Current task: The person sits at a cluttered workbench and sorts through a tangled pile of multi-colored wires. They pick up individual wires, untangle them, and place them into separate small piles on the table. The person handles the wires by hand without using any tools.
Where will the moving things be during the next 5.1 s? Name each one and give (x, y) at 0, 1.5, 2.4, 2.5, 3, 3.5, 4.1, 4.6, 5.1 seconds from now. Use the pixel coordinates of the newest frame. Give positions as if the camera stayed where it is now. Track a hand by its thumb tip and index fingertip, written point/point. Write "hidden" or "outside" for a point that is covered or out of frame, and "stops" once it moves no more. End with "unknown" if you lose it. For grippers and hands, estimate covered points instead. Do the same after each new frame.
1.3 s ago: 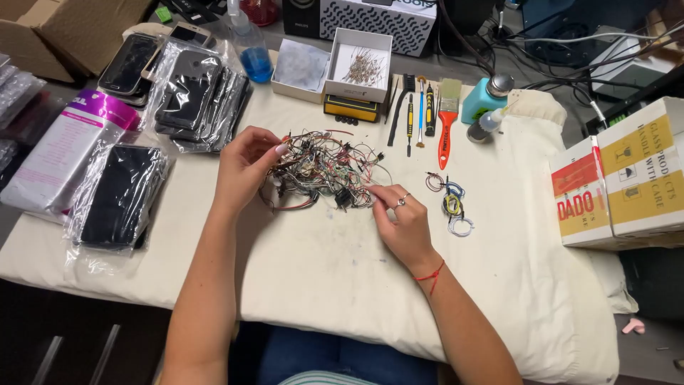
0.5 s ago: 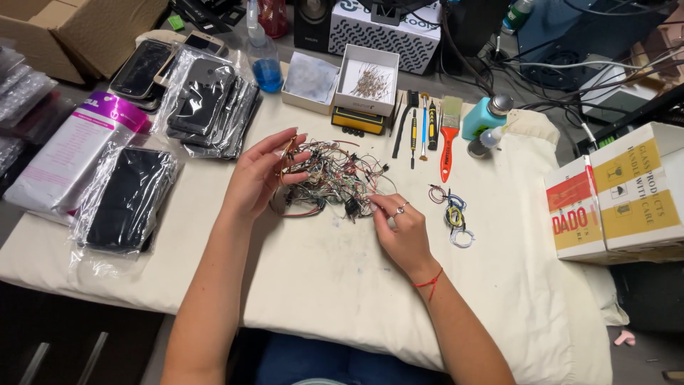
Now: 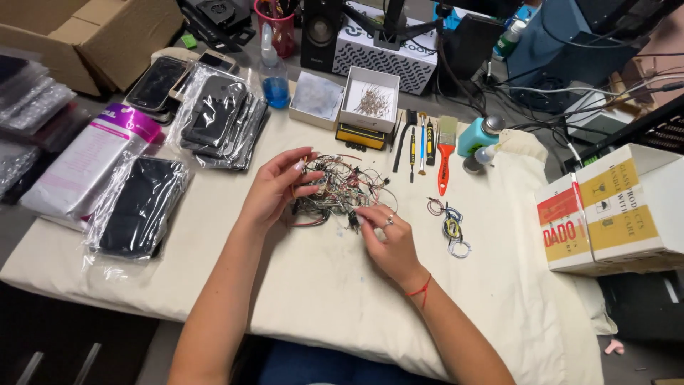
orange and yellow jumper wire: (305, 167) (311, 176) (319, 172) (320, 172) (317, 170) (317, 173) (316, 168) (327, 167) (345, 154)
tangled pile of multi-colored wires: (339, 189) (316, 190) (314, 193) (314, 192) (315, 192) (315, 192) (317, 191) (321, 194) (333, 192)
left hand: (300, 167)/(308, 150) (293, 168)/(294, 162) (295, 168)/(296, 163) (295, 167)/(296, 163) (291, 165)/(291, 161) (289, 165)/(290, 161) (286, 162)/(288, 159) (302, 169)/(302, 167) (305, 174)/(305, 167)
right hand: (363, 219)/(355, 210) (332, 195)/(331, 183) (334, 189)/(332, 186) (334, 189)/(332, 186) (340, 181)/(334, 179) (338, 182)/(333, 182) (339, 180)/(325, 180) (348, 189)/(325, 174) (379, 182)/(353, 162)

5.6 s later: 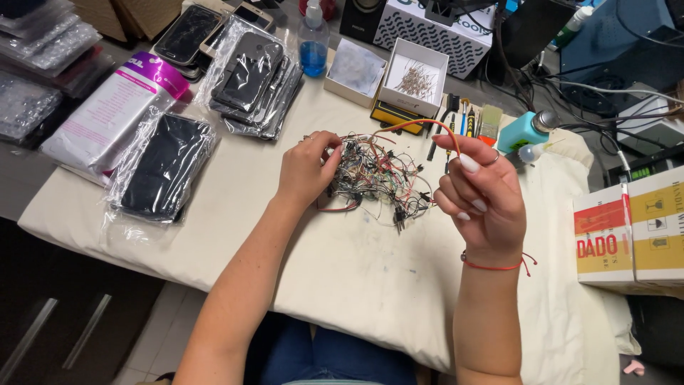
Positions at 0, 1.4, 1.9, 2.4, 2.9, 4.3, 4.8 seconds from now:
orange and yellow jumper wire: (425, 121) (355, 220) (382, 265) (387, 261) (375, 262) (379, 232) (388, 225)
tangled pile of multi-colored wires: (370, 174) (388, 167) stops
left hand: (339, 149)/(339, 144) (361, 162)/(360, 145) (398, 220)/(401, 198) (398, 224)/(395, 213) (397, 227)/(376, 212) (392, 206)/(374, 201) (397, 218)/(401, 205)
right hand: (464, 168)/(437, 137) (380, 260)/(366, 249) (413, 208)/(410, 206) (412, 210)/(407, 209) (405, 213)/(401, 211) (413, 215)/(413, 210) (423, 212)/(424, 208)

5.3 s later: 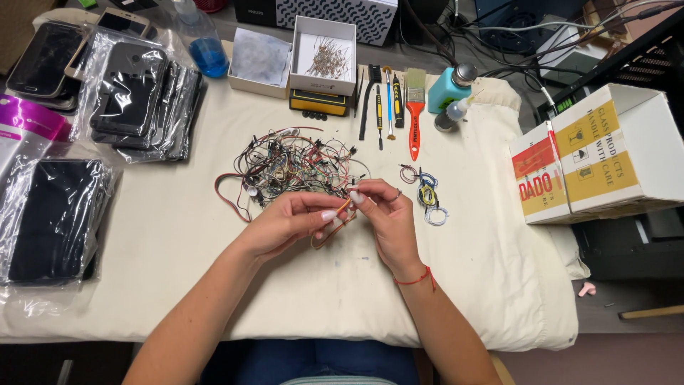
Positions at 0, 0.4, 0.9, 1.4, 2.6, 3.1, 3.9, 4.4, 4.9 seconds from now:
orange and yellow jumper wire: (332, 221) (332, 223) (321, 238) (324, 239) (324, 210) (325, 197) (312, 263) (303, 275) (332, 245)
left hand: (334, 218)/(346, 203) (333, 222)/(343, 211) (325, 198)/(330, 201) (319, 189)/(320, 190) (311, 182)/(311, 180) (331, 213)/(321, 176) (331, 208)/(335, 199) (334, 215)/(339, 207) (338, 232)/(339, 215)
right hand: (355, 195)/(357, 189) (347, 203)/(358, 183) (342, 208)/(352, 189) (341, 210)/(353, 197) (337, 213)/(353, 202) (342, 211)/(355, 209) (357, 197)/(372, 191) (355, 192)/(364, 179) (360, 194)/(373, 181)

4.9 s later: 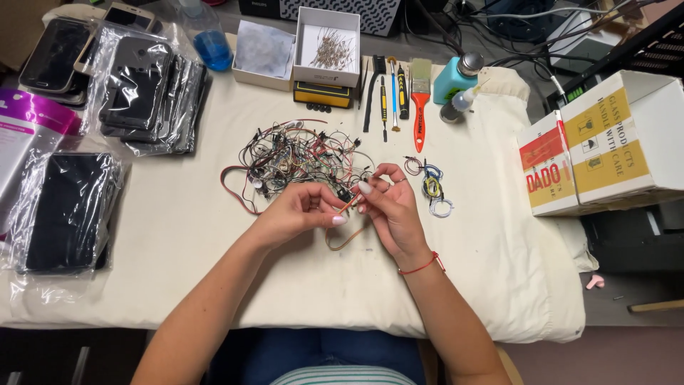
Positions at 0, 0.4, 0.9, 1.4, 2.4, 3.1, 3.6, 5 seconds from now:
orange and yellow jumper wire: (336, 235) (342, 213) (334, 192) (342, 199) (327, 195) (316, 176) (295, 173) (318, 212)
left hand: (341, 223)/(342, 206) (343, 224)/(338, 197) (322, 187)/(329, 177) (335, 211)/(343, 208) (302, 221)/(313, 218) (232, 208)/(241, 209) (277, 203)/(285, 202) (289, 242)/(303, 237)
right hand: (363, 184)/(376, 172) (359, 188)/(368, 166) (341, 198)/(340, 192) (364, 189)/(362, 188) (371, 176)/(373, 176) (417, 157)/(418, 156) (412, 166)/(414, 167) (353, 204)/(353, 194)

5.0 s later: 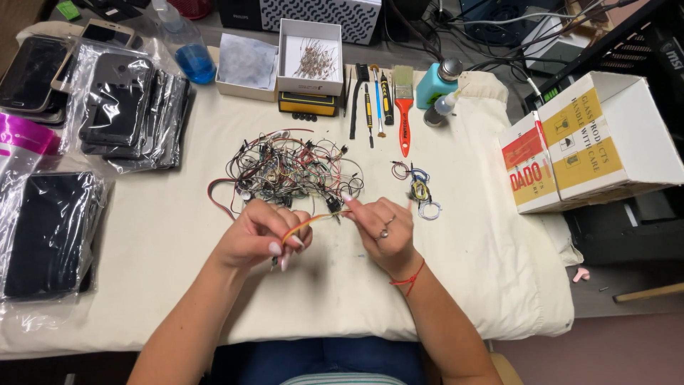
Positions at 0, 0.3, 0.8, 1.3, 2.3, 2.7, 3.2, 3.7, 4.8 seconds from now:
orange and yellow jumper wire: (310, 220) (309, 192) (317, 191) (331, 198) (339, 213) (332, 197) (323, 194) (332, 199) (338, 213)
left hand: (282, 252)/(297, 247) (297, 203)/(306, 196) (318, 196)/(323, 180) (318, 210)/(335, 194) (331, 221)/(339, 217) (325, 214)/(336, 211) (323, 203)/(328, 185) (322, 215)/(337, 197) (319, 226)/(339, 215)
right hand: (345, 211)/(344, 201) (329, 219)/(326, 212) (323, 228)/(322, 225) (329, 223)/(330, 222) (343, 209)/(350, 209) (352, 194)/(347, 192) (327, 226)/(327, 222) (327, 228)/(328, 226) (335, 218)/(341, 217)

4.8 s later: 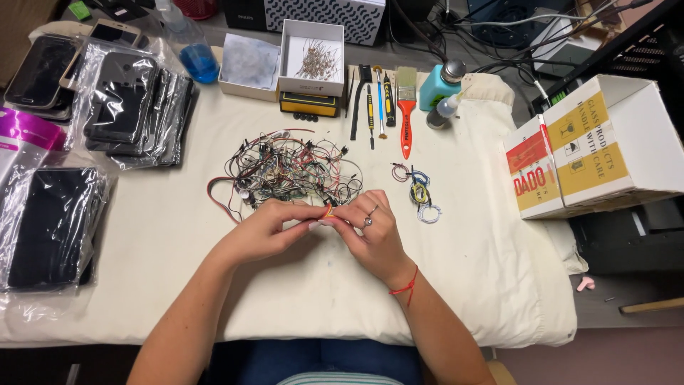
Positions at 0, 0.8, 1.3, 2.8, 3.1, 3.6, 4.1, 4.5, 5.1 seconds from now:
left hand: (310, 225)/(331, 215) (322, 220)/(333, 215) (320, 216)/(328, 208) (320, 211)/(322, 195) (318, 208)/(319, 190) (316, 210)/(320, 185) (318, 212)/(321, 202) stops
right hand: (325, 218)/(331, 216) (342, 201)/(339, 197) (346, 197)/(341, 193) (337, 206)/(336, 204) (334, 207)/(331, 207) (325, 219)/(325, 211) (328, 220)/(328, 212) (327, 220)/(331, 199) (326, 217)/(336, 199)

